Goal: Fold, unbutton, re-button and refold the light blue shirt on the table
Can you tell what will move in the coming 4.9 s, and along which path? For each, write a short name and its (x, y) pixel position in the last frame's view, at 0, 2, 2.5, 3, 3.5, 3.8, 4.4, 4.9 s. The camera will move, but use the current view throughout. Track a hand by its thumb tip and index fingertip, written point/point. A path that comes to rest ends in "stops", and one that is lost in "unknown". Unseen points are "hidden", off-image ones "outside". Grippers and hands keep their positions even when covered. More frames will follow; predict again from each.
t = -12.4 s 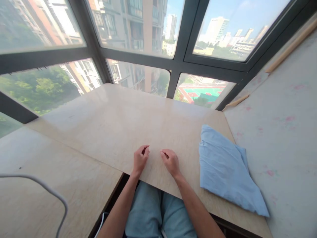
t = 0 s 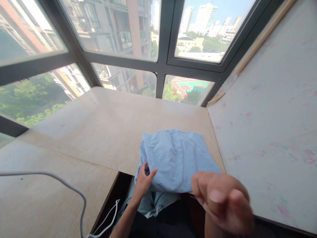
light blue shirt: (176, 159) (159, 145) (167, 111) (163, 156) (164, 159) (164, 156) (164, 154) (160, 151)
left hand: (155, 168)/(148, 162) (132, 146)/(129, 146) (83, 124)/(80, 124) (127, 188)/(136, 181) (155, 154)/(153, 145) (152, 136)/(152, 127) (130, 123)/(132, 124) (120, 132)/(111, 130)
right hand: (228, 196)/(202, 201) (190, 137)/(191, 139) (237, 127)/(239, 125) (205, 173)/(197, 168) (176, 161)/(171, 153) (175, 145)/(172, 135) (195, 125)/(194, 127) (191, 141)/(192, 140)

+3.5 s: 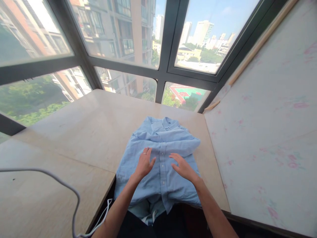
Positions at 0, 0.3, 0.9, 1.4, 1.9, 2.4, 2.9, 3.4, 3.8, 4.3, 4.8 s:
light blue shirt: (161, 162) (161, 160) (162, 157) (159, 154) (158, 155) (153, 147) (151, 141) (149, 143) (149, 146) stops
left hand: (153, 157)/(152, 148) (151, 140)/(151, 131) (129, 126)/(131, 127) (119, 135)/(110, 132) (152, 174)/(153, 165) (149, 167)/(149, 157) (145, 151)/(146, 145) (147, 168)/(149, 162) (156, 170)/(154, 159) (149, 167)/(153, 162) (151, 170)/(155, 167)
right hand: (173, 164)/(168, 157) (173, 149)/(171, 139) (192, 130)/(191, 132) (188, 145)/(190, 144) (167, 172)/(166, 169) (159, 146)/(158, 149) (153, 158)/(155, 157) (158, 162)/(156, 162) (163, 176)/(161, 175) (160, 171)/(159, 164) (156, 170)/(154, 171)

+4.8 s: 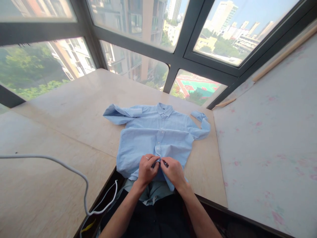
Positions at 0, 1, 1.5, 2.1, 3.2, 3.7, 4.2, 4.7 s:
light blue shirt: (158, 136) (159, 137) (161, 138) stops
left hand: (156, 161)/(160, 158) (159, 163)/(161, 162) (160, 162)/(165, 157) (160, 163)/(164, 162) (163, 165)/(167, 165) (163, 165)/(167, 165) (162, 165)/(165, 166) (161, 162)/(164, 164)
right hand: (162, 161)/(159, 162) (163, 161)/(163, 165) (165, 159)/(165, 165) (167, 162)/(166, 166) (168, 167)/(164, 162) (168, 167)/(164, 163) (167, 164)/(163, 163) (167, 162)/(163, 162)

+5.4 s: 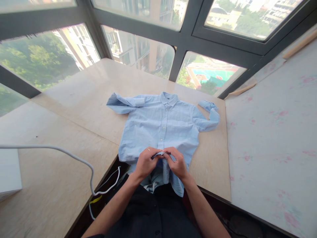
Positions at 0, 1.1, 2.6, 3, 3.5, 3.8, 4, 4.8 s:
left hand: (160, 155)/(164, 152) (160, 160)/(162, 161) (156, 157)/(156, 157) (143, 157)/(143, 158) (153, 169)/(154, 168) (152, 173)/(153, 171) (157, 165)/(157, 160) (162, 155)/(164, 156)
right hand: (165, 154)/(162, 154) (163, 160)/(159, 157) (159, 158)/(156, 157) (174, 160)/(172, 159) (169, 164)/(162, 152) (163, 154)/(162, 157) (164, 155)/(164, 161) (166, 154)/(165, 157)

